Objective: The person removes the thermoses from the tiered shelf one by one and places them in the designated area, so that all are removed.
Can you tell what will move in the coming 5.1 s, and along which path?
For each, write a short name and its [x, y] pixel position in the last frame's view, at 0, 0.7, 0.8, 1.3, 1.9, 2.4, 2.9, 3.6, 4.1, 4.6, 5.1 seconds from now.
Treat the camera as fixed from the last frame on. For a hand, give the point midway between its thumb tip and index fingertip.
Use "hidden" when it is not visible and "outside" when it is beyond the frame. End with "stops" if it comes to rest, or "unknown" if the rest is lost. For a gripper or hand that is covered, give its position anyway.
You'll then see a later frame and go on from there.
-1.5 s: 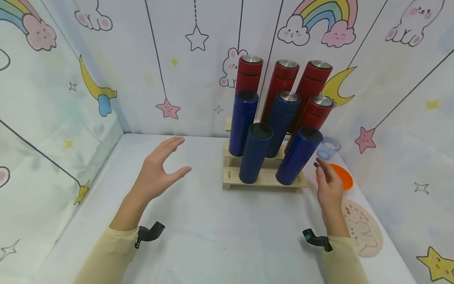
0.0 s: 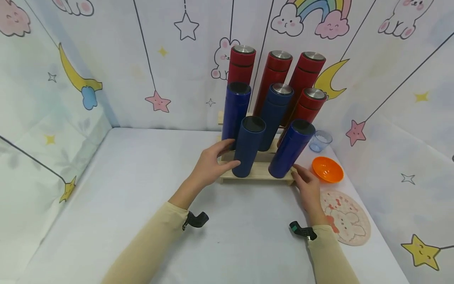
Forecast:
matte navy thermos with black top: [248, 147] [248, 147] [248, 147] [248, 146] [238, 149] [219, 142] [191, 127] [186, 121] [190, 123] [194, 126] [194, 127]
left hand: [238, 151] [246, 151] [247, 151] [246, 151] [239, 154] [222, 148] [194, 133] [188, 125] [191, 125] [194, 128] [195, 129]

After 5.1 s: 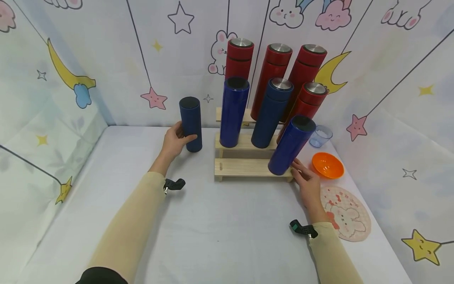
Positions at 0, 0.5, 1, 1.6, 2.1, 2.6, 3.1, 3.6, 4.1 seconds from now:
left hand: [192, 126] [189, 126] [185, 113] [247, 138] [275, 146] [285, 148] stops

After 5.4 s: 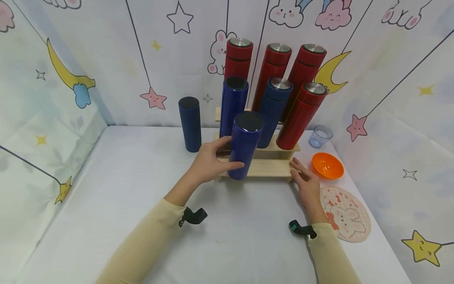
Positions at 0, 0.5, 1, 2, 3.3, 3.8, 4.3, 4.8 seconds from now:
glossy blue thermos with black top: [244, 145] [203, 138] [174, 127] [161, 120] [164, 124] stops
left hand: [241, 151] [203, 146] [175, 133] [160, 123] [157, 121] [149, 105] [187, 105] [219, 111]

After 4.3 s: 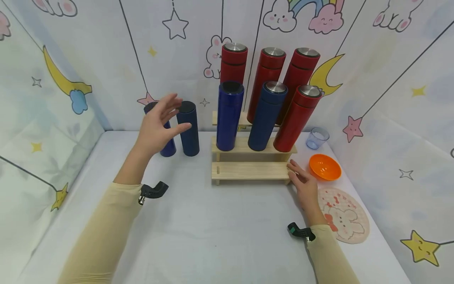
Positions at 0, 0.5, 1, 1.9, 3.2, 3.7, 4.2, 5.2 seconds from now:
glossy blue thermos with black top: [229, 116] [229, 116] [229, 116] [229, 116] [199, 115] [182, 116] [155, 120] [124, 126]
left hand: [183, 109] [216, 114] [227, 120] [227, 121] [198, 122] [181, 125] [156, 129] [126, 131]

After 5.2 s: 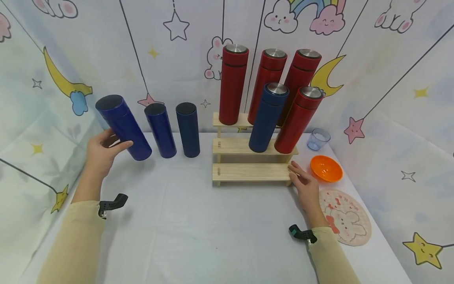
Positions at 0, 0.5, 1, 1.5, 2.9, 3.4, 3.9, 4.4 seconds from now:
left hand: [126, 133] [123, 135] [124, 134] [125, 135] [154, 133] [209, 132] [241, 126] [258, 126]

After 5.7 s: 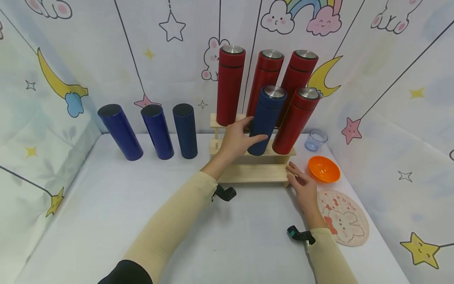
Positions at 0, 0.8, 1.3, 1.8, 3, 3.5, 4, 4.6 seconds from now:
navy thermos with silver top: [267, 121] [244, 120] [214, 116] [188, 121] [180, 149] [182, 154] stops
left hand: [263, 126] [241, 126] [214, 125] [190, 129] [178, 154] [181, 159] [180, 160] [176, 154]

